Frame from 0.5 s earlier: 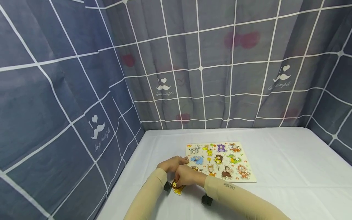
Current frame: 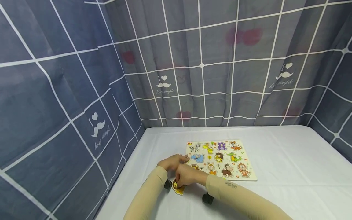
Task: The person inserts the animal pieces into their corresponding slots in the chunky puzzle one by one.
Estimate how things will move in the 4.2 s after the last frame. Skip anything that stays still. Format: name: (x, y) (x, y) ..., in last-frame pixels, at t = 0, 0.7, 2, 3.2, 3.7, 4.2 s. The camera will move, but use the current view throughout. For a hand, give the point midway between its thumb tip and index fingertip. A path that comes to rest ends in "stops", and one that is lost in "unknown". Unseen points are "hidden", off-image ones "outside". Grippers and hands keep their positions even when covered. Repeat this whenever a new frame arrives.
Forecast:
yellow lion puzzle piece: (178, 187) (183, 189) (190, 181) (195, 173) (195, 172) hidden
right hand: (177, 188) (181, 190) (189, 181) (193, 174) (193, 172) unknown

